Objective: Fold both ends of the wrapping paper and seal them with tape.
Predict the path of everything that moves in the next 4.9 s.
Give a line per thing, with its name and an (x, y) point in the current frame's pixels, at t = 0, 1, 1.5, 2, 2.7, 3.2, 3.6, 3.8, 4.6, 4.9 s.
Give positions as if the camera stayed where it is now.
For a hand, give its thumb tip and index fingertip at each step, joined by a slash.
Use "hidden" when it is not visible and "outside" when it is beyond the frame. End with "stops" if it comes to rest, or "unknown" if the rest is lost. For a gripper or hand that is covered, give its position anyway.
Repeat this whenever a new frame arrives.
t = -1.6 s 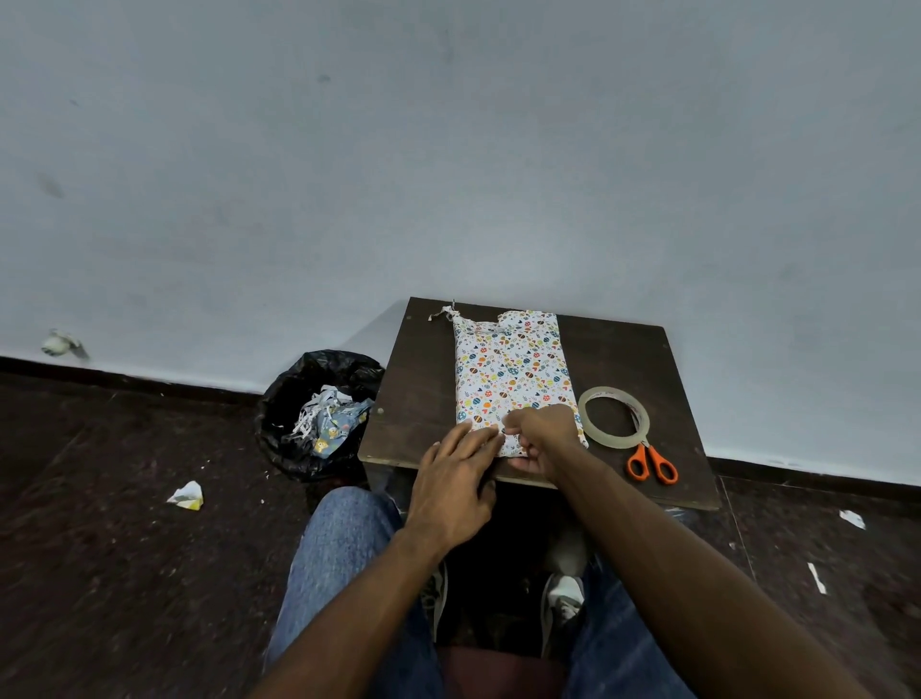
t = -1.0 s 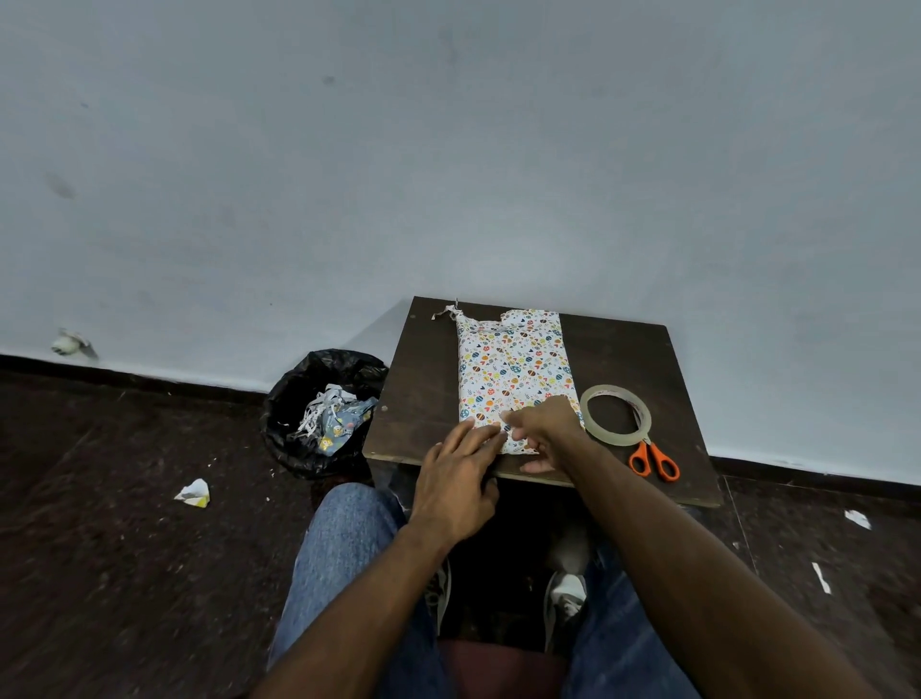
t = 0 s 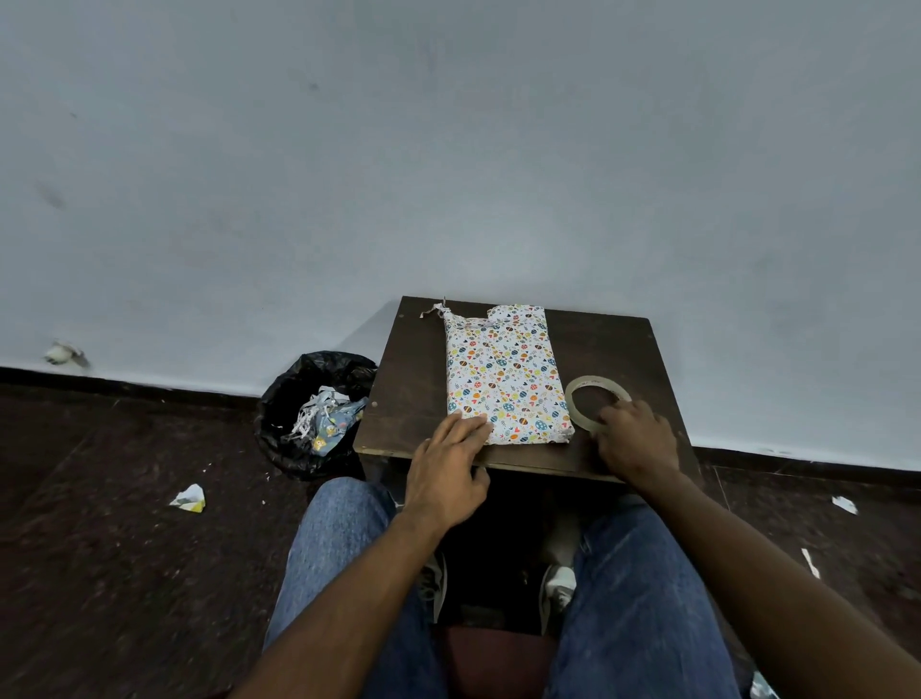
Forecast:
roll of clear tape: (597, 404) (527, 415) (530, 441) (520, 464) (522, 493) (526, 496) (527, 470) (535, 468) (531, 480) (530, 482)
left hand: (482, 467)/(488, 419) (498, 425)/(506, 427) (493, 438)/(498, 440) (508, 444)/(510, 449) (516, 451)/(520, 444) (520, 450)/(525, 450) (528, 465)/(530, 409) stops
right hand: (601, 430)/(602, 424) (509, 446)/(513, 442) (509, 472)/(516, 474) (516, 479)/(512, 445) (513, 482)/(505, 459) (517, 464)/(514, 456) (525, 482)/(527, 438) (529, 484)/(532, 439) (622, 447)/(651, 451) (616, 454)/(642, 462)

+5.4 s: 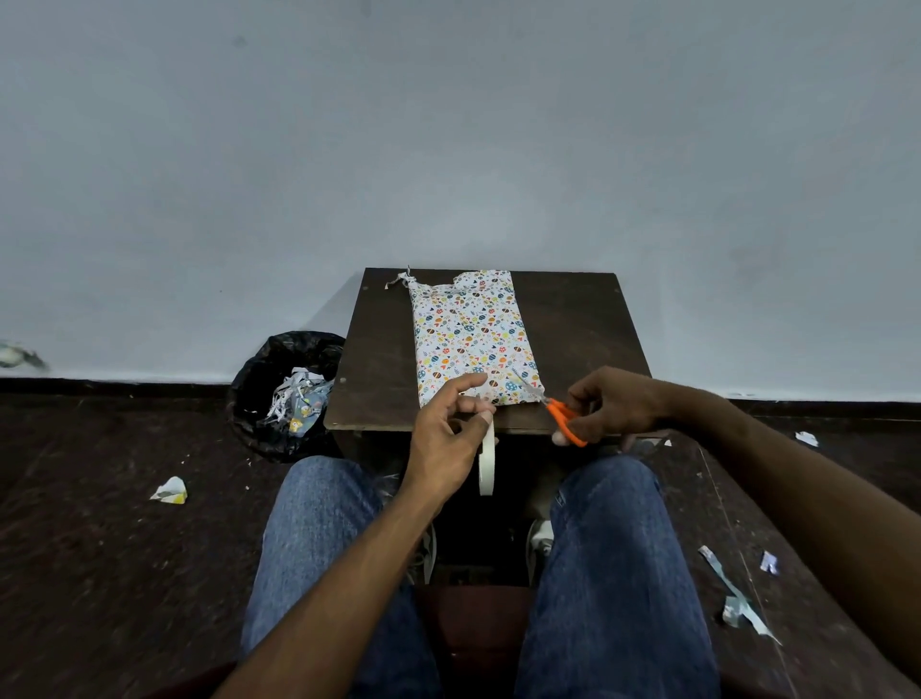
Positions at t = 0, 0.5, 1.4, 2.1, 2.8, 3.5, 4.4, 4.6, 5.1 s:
roll of clear tape: (486, 457) (490, 463) (488, 463) (500, 439) (518, 394) (508, 387) (576, 361) stops
orange-handled scissors: (554, 409) (532, 427) (585, 386) (586, 379) (586, 388) stops
left hand: (487, 412)/(489, 375) (490, 419)/(499, 382) (491, 420)/(488, 376) (500, 427)/(484, 369) (492, 408)/(454, 352) (483, 393)/(441, 354) (476, 410)/(465, 371) (481, 413)/(471, 373) (476, 410)/(482, 379)
right hand: (554, 442)/(583, 434) (540, 458)/(571, 435) (585, 404)/(617, 410) (586, 392)/(586, 398) (498, 420)/(514, 426) (486, 419)/(498, 423) (561, 372)/(562, 372) (491, 371)/(494, 383) (486, 392)/(488, 397)

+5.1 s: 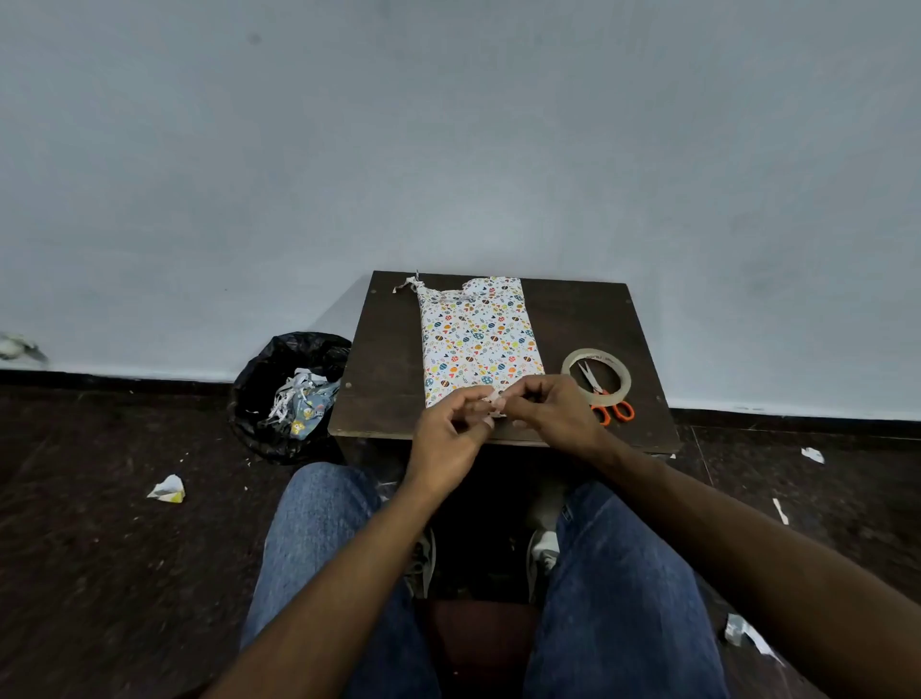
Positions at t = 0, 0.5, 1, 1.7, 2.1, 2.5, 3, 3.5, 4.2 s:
roll of clear tape: (596, 376) (596, 376) (596, 376) (596, 376) (596, 376) (596, 376) (586, 373) (570, 364) (506, 381)
left hand: (486, 422)/(493, 390) (484, 450)/(492, 388) (486, 452)/(490, 387) (486, 454)/(489, 388) (486, 454)/(489, 388) (484, 453)/(489, 388) (484, 452)/(489, 388) (490, 434)/(492, 389) (475, 389)/(477, 389)
right hand: (496, 404)/(498, 409) (542, 385)/(548, 394) (533, 395)/(541, 400) (522, 396)/(544, 396) (522, 397)/(551, 390) (531, 395)/(549, 388) (579, 386)/(588, 386) (575, 387)/(577, 384) (497, 409)/(504, 410)

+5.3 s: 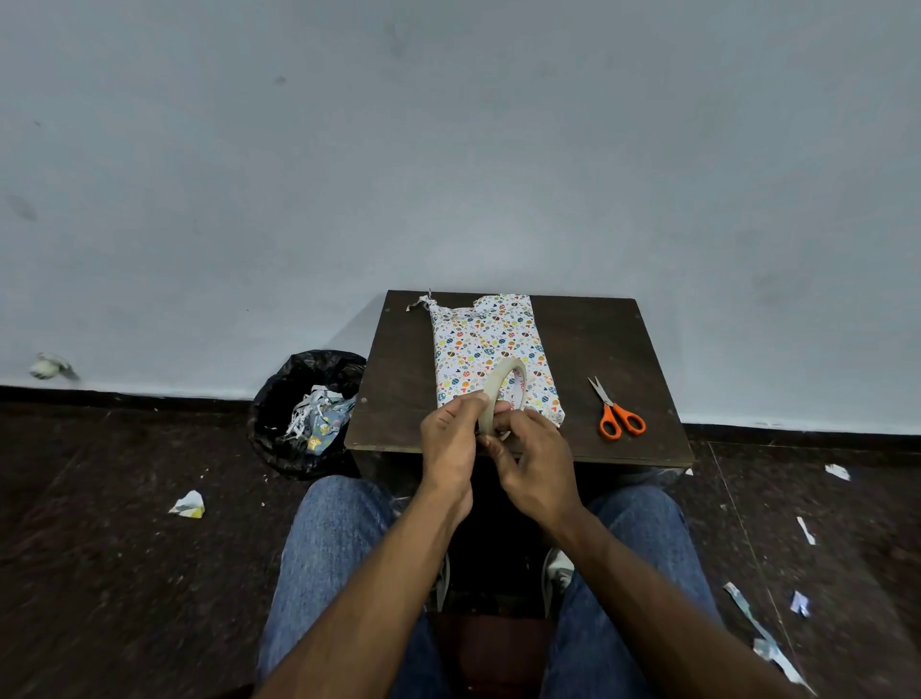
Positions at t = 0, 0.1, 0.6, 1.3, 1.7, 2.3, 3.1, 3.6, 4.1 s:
roll of clear tape: (504, 396) (503, 397) (502, 397) (518, 405) (518, 412) (519, 415) (511, 422) (507, 439) (511, 458)
left hand: (486, 400)/(504, 401) (486, 403)/(506, 402) (484, 428)/(507, 406) (483, 407)/(485, 415) (491, 417)/(480, 417) (495, 428)/(490, 391) (487, 405)/(491, 416) (493, 408)/(497, 417) (496, 423)/(498, 421)
right hand: (490, 438)/(491, 430) (490, 440)/(492, 431) (490, 434)/(498, 436) (502, 443)/(505, 438) (506, 448)/(510, 444) (511, 439)/(516, 444) (504, 448)/(507, 445) (504, 450)/(499, 420) (505, 452)/(502, 431)

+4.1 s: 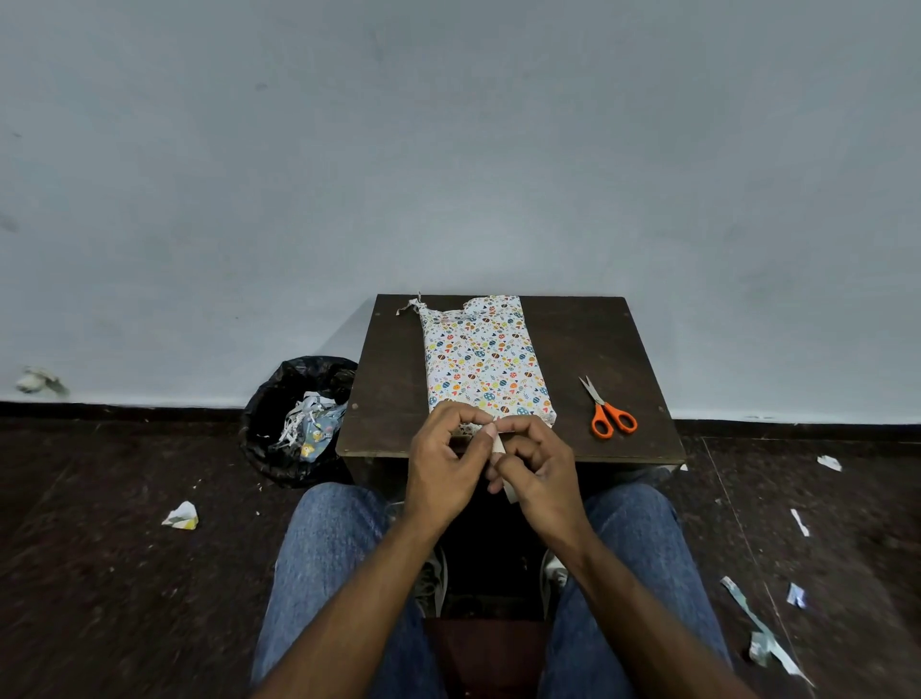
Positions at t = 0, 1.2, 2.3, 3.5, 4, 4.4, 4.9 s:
orange-handled scissors: (604, 409) (604, 409) (601, 404) (545, 440) (540, 439) (600, 416) (595, 423)
left hand: (486, 426)/(489, 424) (494, 423)/(494, 419) (488, 428)/(494, 400) (487, 427)/(497, 404) (492, 433)/(499, 408) (492, 429)/(494, 404) (499, 429)/(496, 398)
right hand: (496, 455)/(493, 433) (499, 447)/(498, 431) (591, 425)/(625, 422) (549, 471)/(582, 445) (547, 456)/(587, 439) (591, 435)/(641, 443) (606, 437)/(619, 440)

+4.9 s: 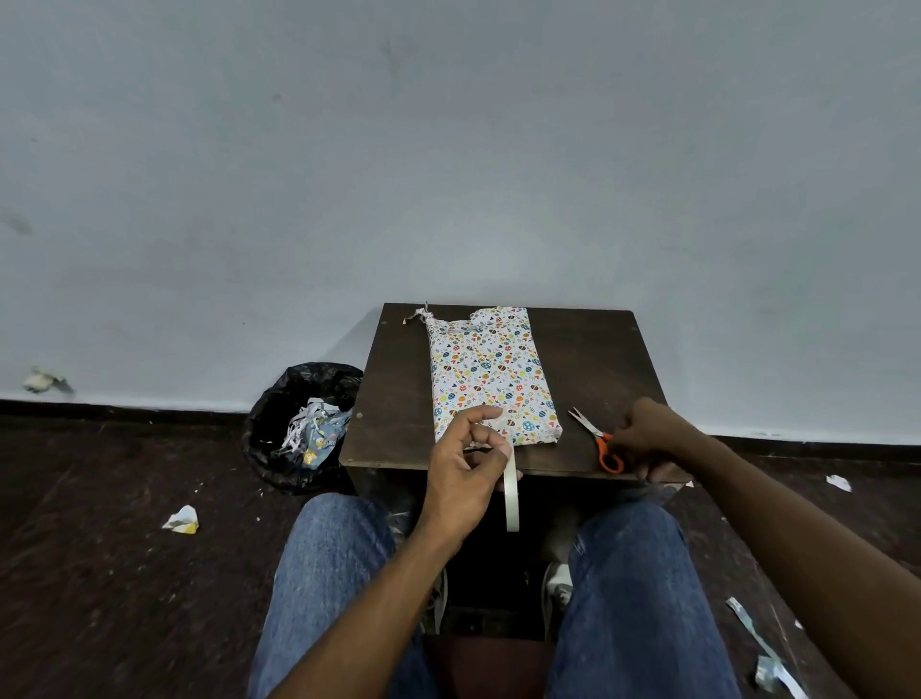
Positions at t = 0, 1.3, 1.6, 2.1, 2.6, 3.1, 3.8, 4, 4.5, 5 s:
roll of clear tape: (511, 490) (531, 410) (528, 414) (606, 392) stops
left hand: (505, 444)/(503, 412) (500, 419)/(438, 366) (499, 424)/(446, 367) (481, 433)/(469, 392) (475, 441)/(474, 403) (467, 448)/(469, 406) (450, 458)/(444, 411) (457, 479)/(463, 429) (457, 493)/(463, 433) (457, 494)/(460, 436)
right hand: (612, 453)/(625, 457) (499, 443)/(504, 424) (504, 455)/(519, 438) (605, 415)/(597, 393) (485, 399)/(480, 389) (470, 396)/(464, 415) (480, 426)/(480, 431) (486, 420)/(493, 429) (471, 420)/(476, 429) (465, 427)/(474, 426)

